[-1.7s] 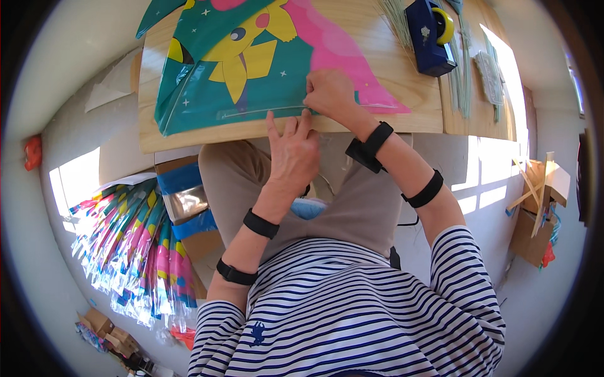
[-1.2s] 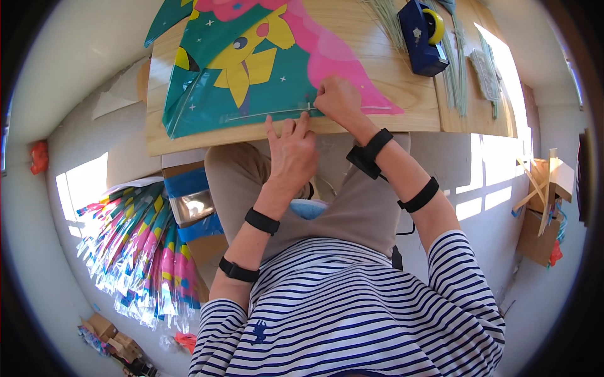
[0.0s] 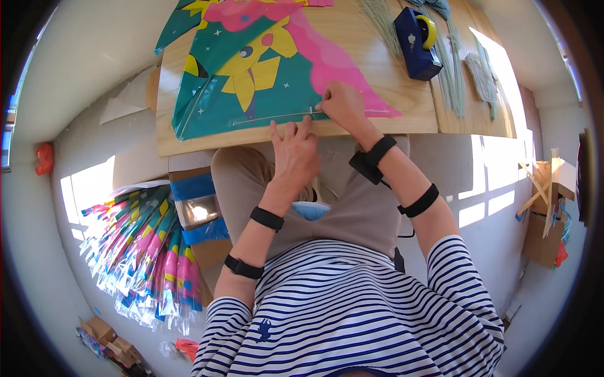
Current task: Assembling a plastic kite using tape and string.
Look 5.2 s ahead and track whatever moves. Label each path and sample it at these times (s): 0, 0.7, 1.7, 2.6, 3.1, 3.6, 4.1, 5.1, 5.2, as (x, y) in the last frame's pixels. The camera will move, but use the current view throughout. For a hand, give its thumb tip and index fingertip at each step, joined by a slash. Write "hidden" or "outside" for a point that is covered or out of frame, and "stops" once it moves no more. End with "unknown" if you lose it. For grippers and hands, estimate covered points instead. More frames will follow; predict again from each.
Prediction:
Pikachu plastic kite: (270, 72) (256, 68) (238, 49) (253, 66) stops
blue plastic ribbon: hidden outside outside outside outside (310, 8) (287, 105) (293, 142) (307, 160)
left hand: (311, 153)/(310, 144) (209, 139)/(197, 130) (142, 100)/(139, 92) (247, 107)/(237, 83) (290, 118)/(280, 94) (288, 112)/(280, 90) (280, 130)/(274, 118) (306, 147)/(295, 133) (296, 142)/(288, 129)
right hand: (327, 106)/(326, 102) (344, 138)/(344, 121) (393, 24)/(390, 26) (349, 27)/(350, 19) outside (307, 47)/(312, 45) (301, 153)/(301, 140) (302, 167)/(305, 164) (306, 159)/(301, 158)

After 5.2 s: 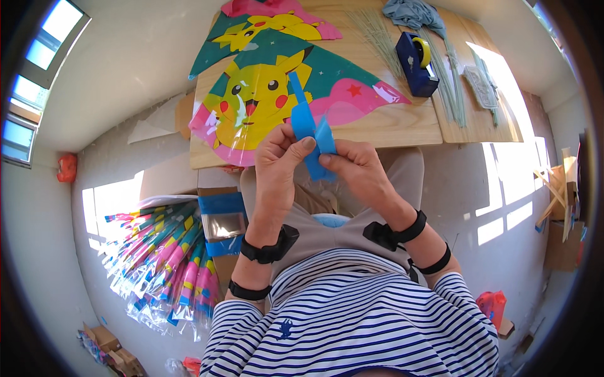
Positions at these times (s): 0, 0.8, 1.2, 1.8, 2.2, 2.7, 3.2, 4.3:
blue plastic ribbon: (321, 146) (317, 145) (321, 143) (337, 119) (381, 125) (398, 114) (408, 114) (401, 114)
blue plastic ribbon: hidden hidden hidden hidden (317, 126) (329, 20) (338, 0) (336, 27)
left hand: (314, 143)/(307, 133) (313, 135)/(303, 129) (311, 137)/(302, 125) (317, 121)/(310, 116) (307, 87)/(305, 90) outside outside (366, 43)/(363, 40)
right hand: (322, 159)/(318, 159) (317, 160)/(312, 155) (322, 156)/(317, 153) (329, 140)/(324, 138) (360, 128)/(356, 130) (411, 146)/(409, 151) (417, 142)/(413, 142) (419, 138)/(416, 139)

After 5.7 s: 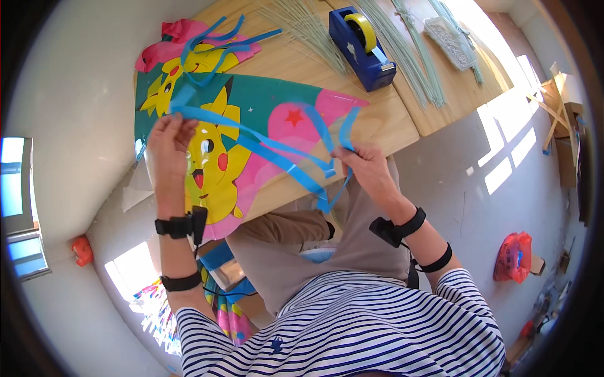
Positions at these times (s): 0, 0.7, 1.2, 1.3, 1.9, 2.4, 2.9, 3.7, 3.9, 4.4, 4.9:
blue plastic ribbon: (315, 188) (308, 191) (322, 202) (333, 215) (345, 218) (321, 214) (381, 231) (357, 192) (367, 174) (367, 164) (367, 164)
blue plastic ribbon: (250, 134) (222, 108) stops
left hand: (177, 113)/(177, 116) (232, 194)/(208, 176) (268, 195)/(255, 175) (303, 201)/(293, 180) (333, 211)/(325, 197) (332, 225)/(310, 209) (354, 266)/(353, 247) (331, 164)/(325, 154) (337, 157)/(330, 146) (361, 172)/(360, 149) (363, 172)/(358, 148)
right hand: (338, 151)/(335, 159) (352, 134)/(343, 120) (347, 170)/(346, 182) (346, 186)/(347, 199) (338, 232)/(338, 225) (337, 224)/(338, 214) (426, 211)/(402, 213) (357, 182)/(353, 188) (367, 167)/(363, 172) (371, 161)/(367, 168) (371, 161)/(367, 167)

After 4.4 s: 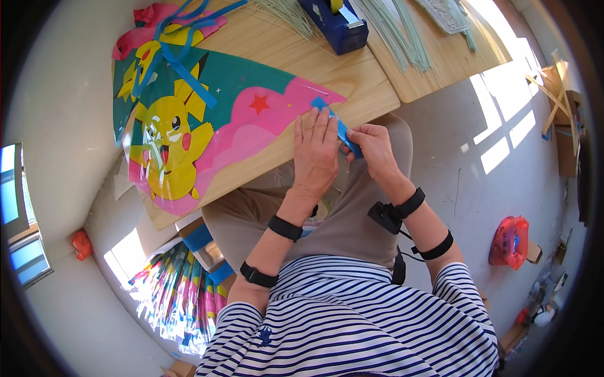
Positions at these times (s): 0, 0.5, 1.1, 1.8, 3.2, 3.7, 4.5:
right hand: (349, 131)/(344, 138) (349, 130)/(344, 137) (371, 49)/(377, 43) (358, 17)/(359, 26) (360, 41)/(360, 40) (357, 41)/(356, 40) (329, 65)/(331, 64)

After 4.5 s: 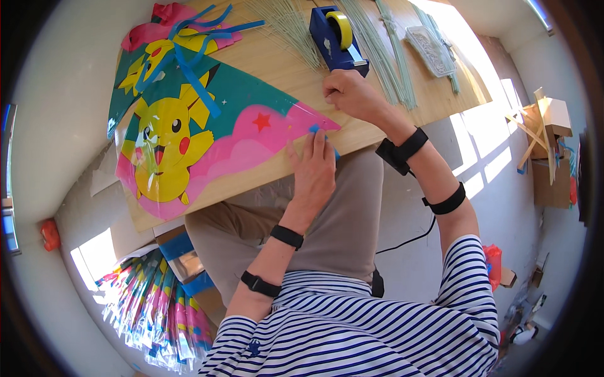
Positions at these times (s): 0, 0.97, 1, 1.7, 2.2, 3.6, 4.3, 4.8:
Pikachu plastic kite: (187, 128) (187, 128) (187, 128) (187, 128) (187, 128) (187, 128) (202, 124) (207, 118)
blue plastic ribbon: (332, 151) (314, 134) (314, 134) (318, 134) (318, 132) (317, 131) (328, 148) (328, 148)
left hand: (329, 167)/(326, 142) (329, 162)/(329, 147) (329, 162)/(329, 147) (331, 161)/(330, 146) (334, 166)/(331, 146) (337, 161)/(335, 147) (229, 189)/(210, 166) unknown
right hand: (329, 96)/(331, 95) (305, 121)/(305, 121) (305, 121)/(305, 121) (307, 122)/(307, 123) (308, 117)/(306, 117) (321, 115)/(330, 105) (338, 81)/(338, 77) (335, 74)/(335, 71)

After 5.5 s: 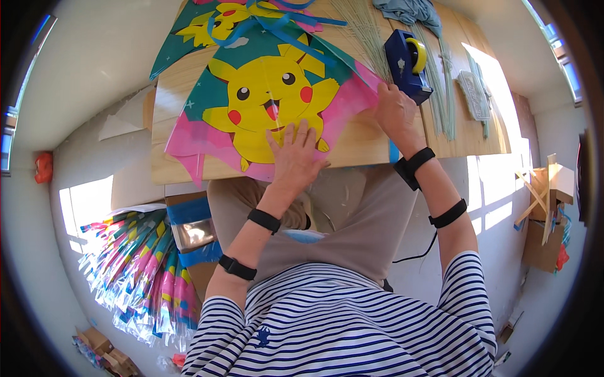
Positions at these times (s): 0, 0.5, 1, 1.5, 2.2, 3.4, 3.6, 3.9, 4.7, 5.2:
Pikachu plastic kite: (274, 92) (288, 95) (295, 86) (292, 89) (292, 89) (293, 88) (295, 83) (284, 84) (309, 90) (310, 90)
blue plastic ribbon: (302, 45) (302, 45) (286, 17) (243, 27) (186, 181) (175, 238) (173, 237) (174, 232) (229, 221) (229, 217)
left hand: (323, 162)/(312, 129) (357, 157)/(349, 124) (369, 154)/(361, 123) (352, 150)/(349, 125) (242, 204)/(244, 202) (192, 215)/(198, 216) (195, 218)/(201, 220) (197, 214)/(203, 216) (240, 190)/(245, 197) (240, 190)/(246, 193)
right hand: (384, 99)/(383, 94) (319, 88)/(309, 75) (294, 53)/(299, 40) (275, 57)/(280, 52) (247, 186)/(249, 190) (217, 161)/(213, 153) (212, 138)/(209, 136) (220, 115)/(213, 115) (292, 150)/(283, 142) (269, 133)/(268, 106)

